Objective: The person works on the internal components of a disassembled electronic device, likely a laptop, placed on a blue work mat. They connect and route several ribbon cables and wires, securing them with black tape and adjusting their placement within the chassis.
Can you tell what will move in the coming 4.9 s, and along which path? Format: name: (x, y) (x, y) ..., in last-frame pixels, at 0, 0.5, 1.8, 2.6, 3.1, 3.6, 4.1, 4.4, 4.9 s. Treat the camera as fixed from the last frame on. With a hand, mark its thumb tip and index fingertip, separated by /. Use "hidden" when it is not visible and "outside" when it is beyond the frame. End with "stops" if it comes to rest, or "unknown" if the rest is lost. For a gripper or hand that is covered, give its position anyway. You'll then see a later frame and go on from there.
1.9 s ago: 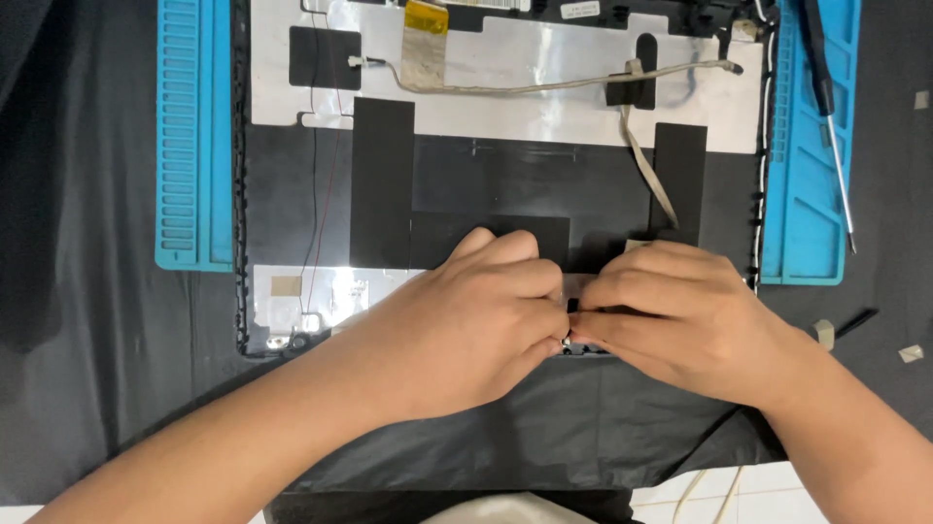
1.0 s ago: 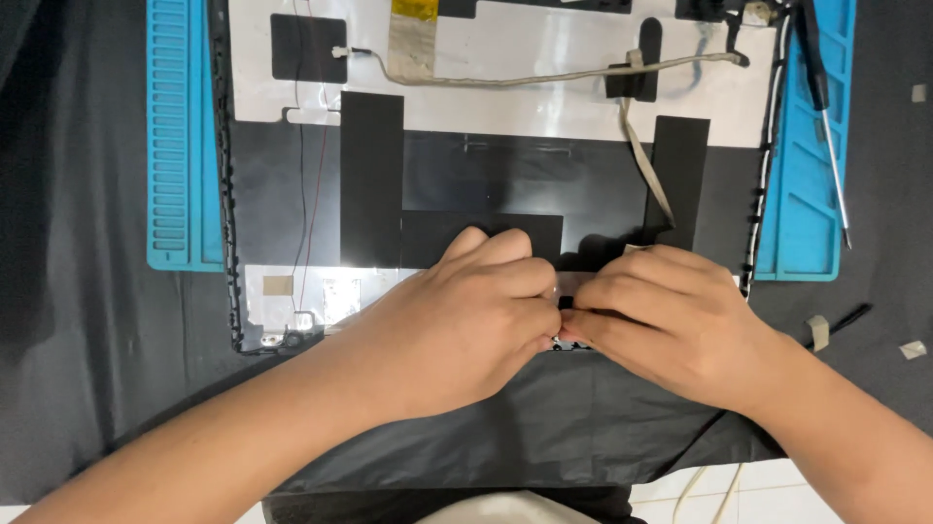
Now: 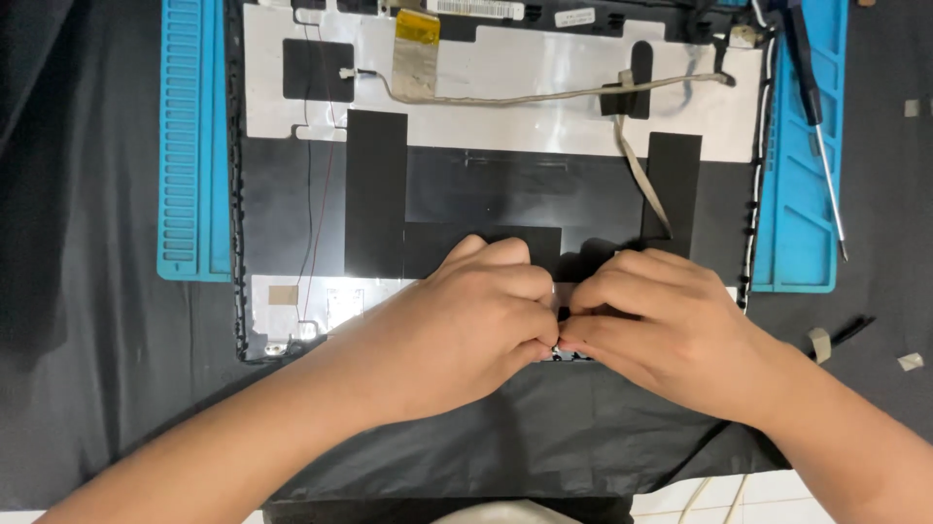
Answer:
left hand: (548, 354)/(540, 353) (550, 350)/(544, 351) (554, 372)/(555, 340) (559, 354)/(557, 322) (547, 363)/(543, 338) (539, 355)/(558, 325) (548, 369)/(575, 312) (562, 344)/(573, 308) (572, 345)/(581, 315)
right hand: (566, 353)/(572, 334) (564, 351)/(572, 333) (609, 318)/(603, 308) (596, 316)/(589, 305) (599, 323)/(593, 314) (617, 333)/(599, 315) (637, 338)/(604, 320) (630, 333)/(609, 315) (613, 323)/(607, 308)

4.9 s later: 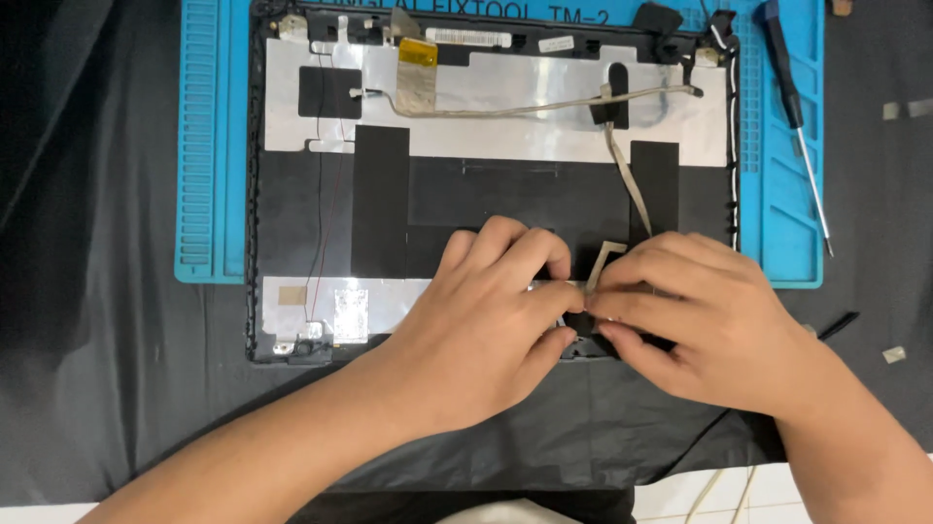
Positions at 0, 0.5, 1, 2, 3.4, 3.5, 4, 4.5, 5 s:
gray branched display cable with yellow tag and black tape: (608, 100) (615, 94) (628, 88) (662, 70) (636, 103) (639, 96) (655, 96) (635, 59) (622, 36)
left hand: (569, 342)/(577, 314) (545, 339)/(563, 315) (573, 371)/(564, 313) (574, 378)/(593, 291) (504, 224)/(539, 180) (502, 211)/(537, 167) (647, 104)/(642, 91) (643, 57)/(630, 54) (615, 47)/(638, 14)
right hand: (608, 324)/(601, 309) (638, 298)/(625, 285) (666, 244)/(657, 204) (716, 92)/(731, 53) (671, 103)/(687, 95) (674, 106)/(686, 93) (745, 101)/(731, 78) (746, 63)/(760, 40) (747, 46)/(749, 34)

